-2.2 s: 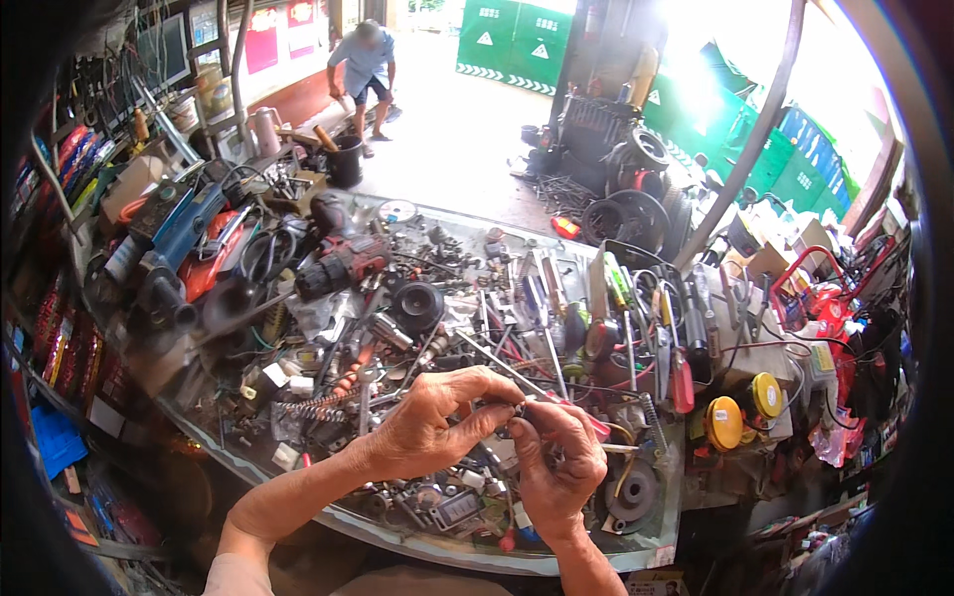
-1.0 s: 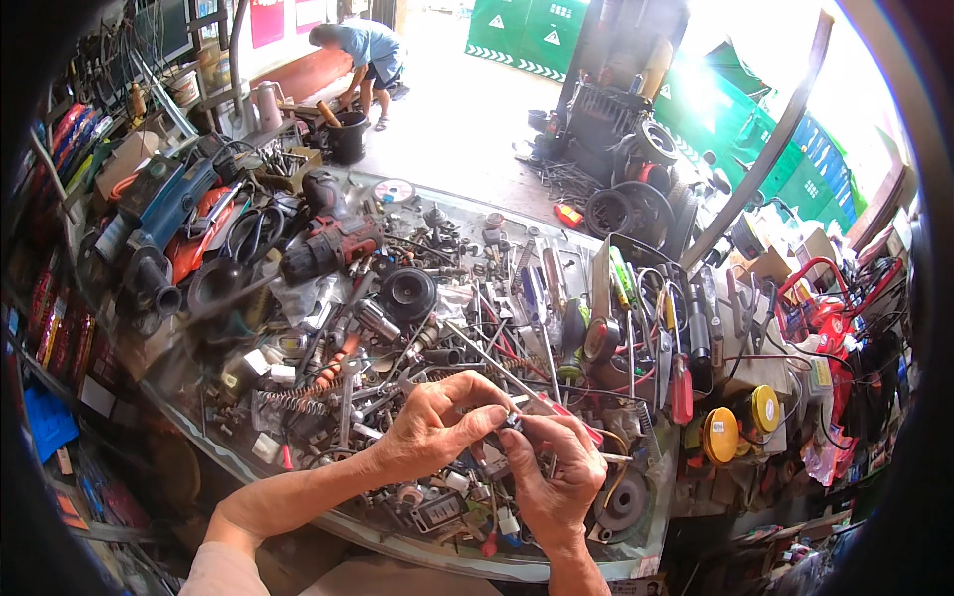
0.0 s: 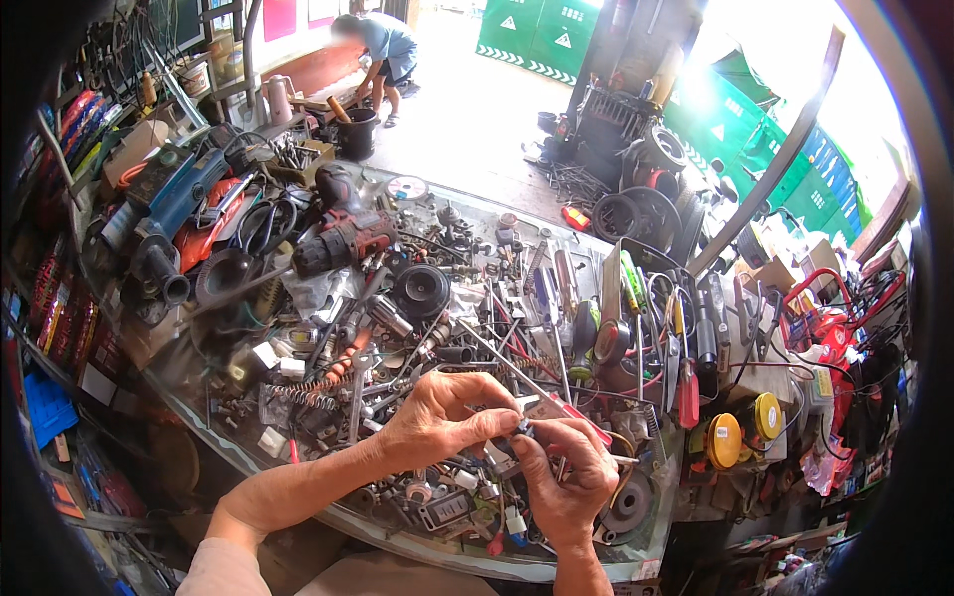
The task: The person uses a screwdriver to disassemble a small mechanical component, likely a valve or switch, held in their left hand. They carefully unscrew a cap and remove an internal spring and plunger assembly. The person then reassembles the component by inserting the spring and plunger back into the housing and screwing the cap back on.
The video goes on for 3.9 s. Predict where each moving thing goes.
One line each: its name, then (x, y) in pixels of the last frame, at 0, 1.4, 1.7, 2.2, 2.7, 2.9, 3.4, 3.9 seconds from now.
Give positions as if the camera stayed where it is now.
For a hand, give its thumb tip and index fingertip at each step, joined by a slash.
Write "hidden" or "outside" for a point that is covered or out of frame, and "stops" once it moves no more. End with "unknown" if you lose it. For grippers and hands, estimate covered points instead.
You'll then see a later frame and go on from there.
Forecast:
small black mechanical component with metal screw: (522, 428) (516, 432) (509, 436) (520, 429) (507, 436) (507, 435) (549, 426) (527, 424)
left hand: (507, 423)/(518, 411) (510, 416)/(516, 414) (512, 413)/(514, 412) (509, 419)/(524, 418) (510, 413)/(512, 417) (512, 410)/(511, 412) (489, 376)/(500, 383) (511, 439)/(526, 407)
right hand: (519, 438)/(536, 422) (512, 441)/(529, 426) (504, 446)/(522, 428) (516, 439)/(535, 423) (502, 444)/(520, 429) (500, 445)/(517, 430) (554, 433)/(555, 413) (532, 432)/(540, 417)

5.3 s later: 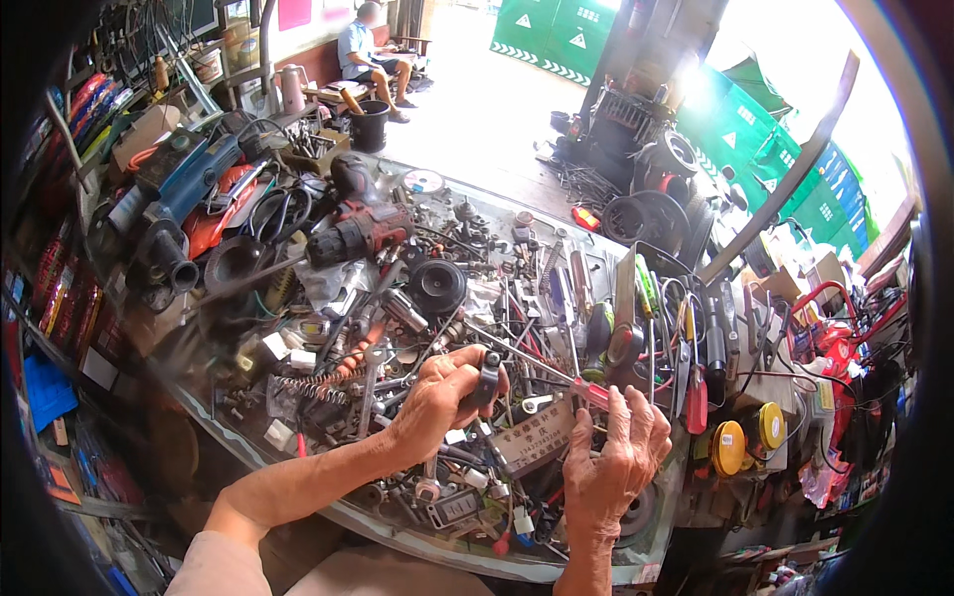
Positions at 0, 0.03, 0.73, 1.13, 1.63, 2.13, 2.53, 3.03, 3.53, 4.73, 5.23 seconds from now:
small black mechanical component with metal screw: (483, 381) (482, 381) (427, 323) (399, 340) (391, 330) (389, 330) (387, 331) (385, 327) (388, 321) (389, 327) (393, 317)
long screwdriver with red handle: (549, 368) (548, 368) (552, 364) (546, 363) (499, 397) (500, 387) (498, 386) (498, 383) (499, 380) (505, 382) (499, 377)
left hand: (479, 374)/(500, 383) (479, 372)/(502, 382) (417, 303)/(454, 308) (394, 321)/(423, 320) (383, 312)/(409, 305) (385, 314)/(407, 302) (385, 315)/(406, 303) (388, 313)/(409, 297) (386, 311)/(403, 290) (381, 310)/(393, 293) (377, 306)/(391, 291)
right hand: (591, 419)/(618, 395) (590, 418)/(617, 394) (575, 415)/(593, 398) (623, 444)/(635, 426) (593, 466)/(603, 444) (599, 449)/(602, 440) (601, 445)/(602, 436) (603, 446)/(605, 432) (601, 445)/(610, 430) (584, 444)/(612, 426) (591, 444)/(608, 425)

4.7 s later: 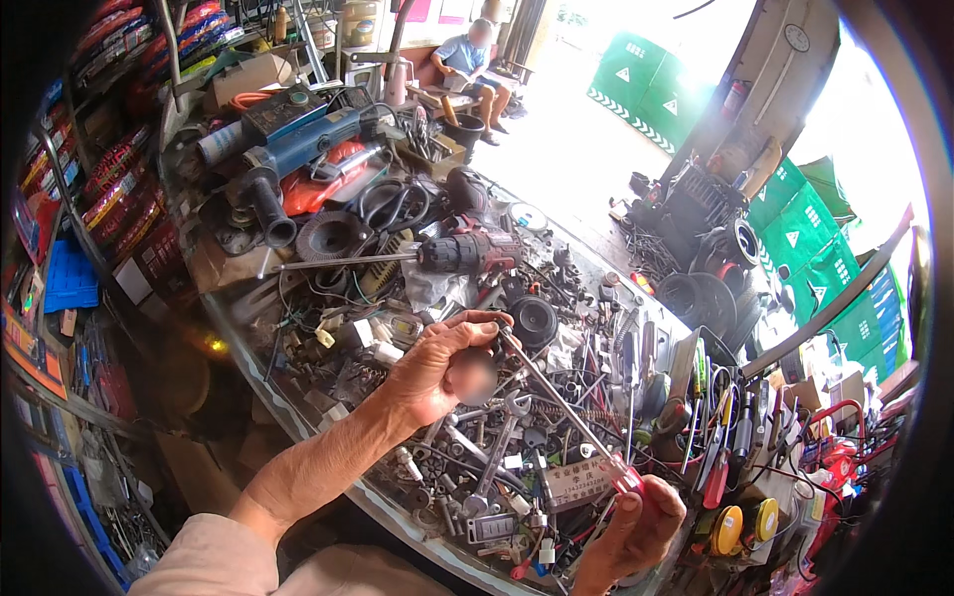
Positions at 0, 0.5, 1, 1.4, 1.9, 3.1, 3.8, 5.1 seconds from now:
small black mechanical component with metal screw: (487, 347) (492, 340) (492, 343) (495, 338) (498, 349) (507, 357) (475, 335) (506, 366)
long screwdriver with red handle: (581, 425) (583, 419) (584, 419) (585, 421) (584, 435) (598, 438) (576, 449) (595, 448)
left hand: (486, 330)/(499, 317) (483, 326)/(496, 315) (487, 325)/(493, 316) (491, 336)/(496, 319) (493, 338)/(503, 324) (503, 342)/(517, 331) (475, 336)/(487, 323) (501, 355)/(511, 337)
right hand: (634, 493)/(655, 484) (642, 493)/(658, 481) (649, 488)/(655, 476) (648, 490)/(663, 473) (640, 504)/(667, 484) (667, 513)/(683, 486) (633, 506)/(650, 490) (673, 517)/(689, 495)

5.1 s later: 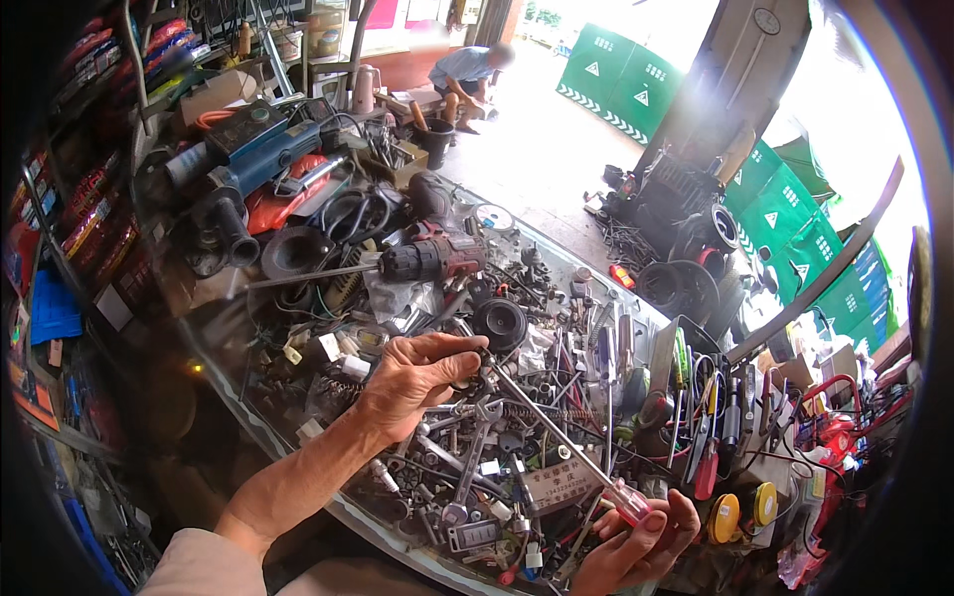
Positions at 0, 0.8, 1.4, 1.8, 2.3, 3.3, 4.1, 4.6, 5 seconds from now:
small black mechanical component with metal screw: (477, 370) (467, 361) (523, 443) (533, 472) (527, 475) (519, 473) (513, 472) (518, 475) (529, 481)
long screwdriver with red handle: (574, 448) (610, 432) (587, 437) (576, 445) (586, 445) (585, 444) (580, 443) stops
left hand: (471, 360)/(481, 341) (467, 360)/(476, 340) (508, 443)/(515, 420) (527, 480)/(535, 455) (520, 488)/(530, 454) (509, 489)/(528, 462) (502, 483)/(517, 467) (509, 487)/(530, 467) (523, 493)/(544, 469)
right hand: (661, 514)/(678, 490) (634, 472)/(644, 468) (554, 479)/(567, 465) (540, 489)/(550, 479) (537, 492)/(552, 479) (539, 488)/(554, 476) (527, 490)/(541, 472) (537, 493)/(551, 478) (540, 499)/(556, 482)

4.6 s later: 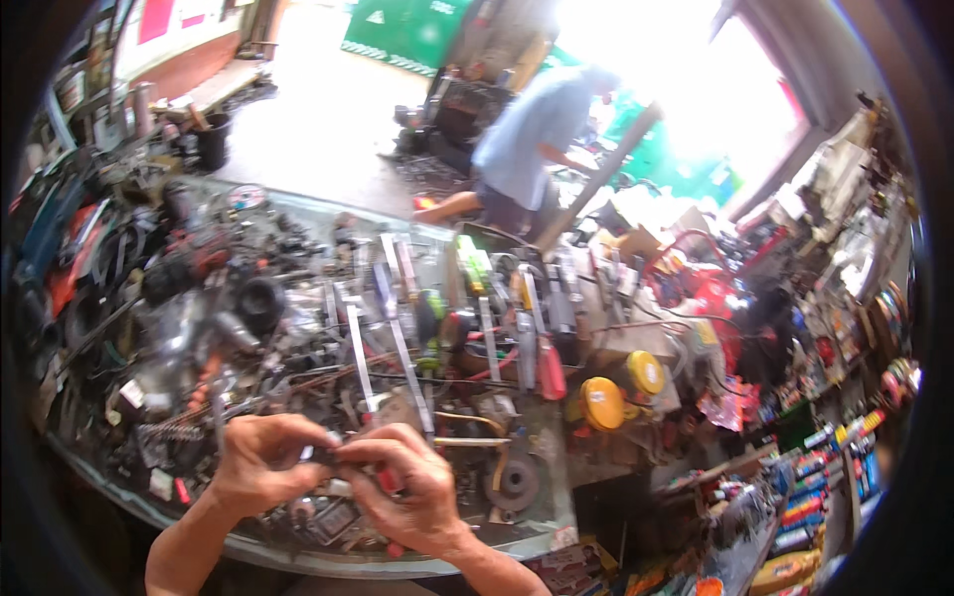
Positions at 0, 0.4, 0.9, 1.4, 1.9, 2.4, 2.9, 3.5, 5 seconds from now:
small black mechanical component with metal screw: (324, 456) (337, 458) (340, 458) (336, 457) (336, 456) (339, 457) (337, 457) (339, 455) (385, 457)
long screwdriver with red handle: (368, 398) (355, 402) stops
left hand: (326, 470)/(334, 442) (337, 472)/(345, 440) (335, 474)/(345, 444) (334, 474)/(344, 444) (335, 475)/(345, 443) (338, 476)/(344, 442) (336, 475)/(345, 442) (335, 471)/(342, 439) (262, 390)/(307, 387)
right hand: (351, 467)/(351, 448) (360, 471)/(360, 449) (359, 465)/(361, 446) (359, 472)/(360, 450) (355, 467)/(360, 448) (355, 469)/(359, 446) (356, 466)/(357, 449) (348, 472)/(354, 446) (409, 438)/(400, 425)

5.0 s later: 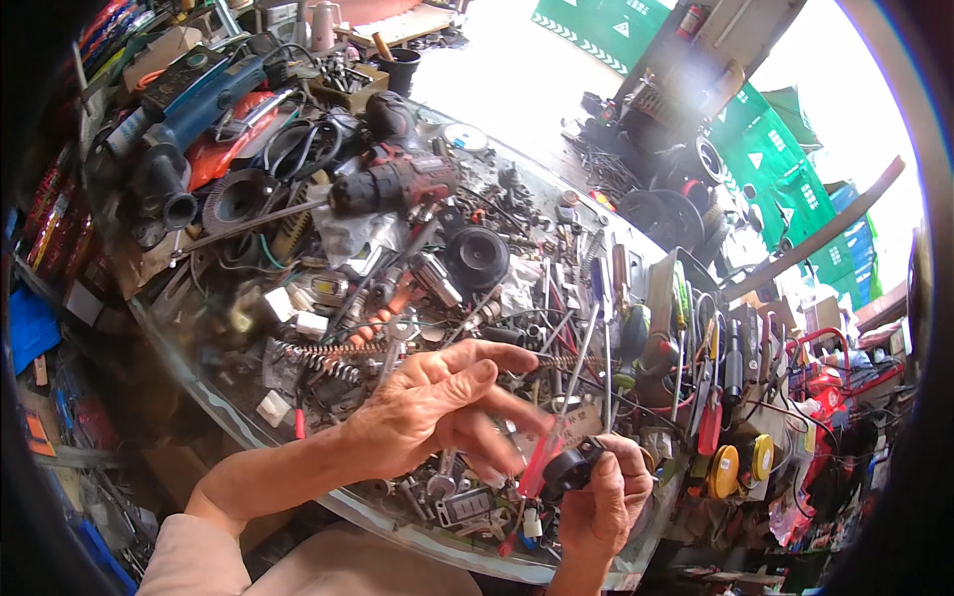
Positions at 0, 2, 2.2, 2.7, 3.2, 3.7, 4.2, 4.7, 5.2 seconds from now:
small black mechanical component with metal screw: (571, 466) (543, 461) stops
left hand: (486, 365)/(524, 371) (519, 467)/(529, 443) stops
right hand: (608, 456)/(598, 438) (541, 469)/(555, 454) stops

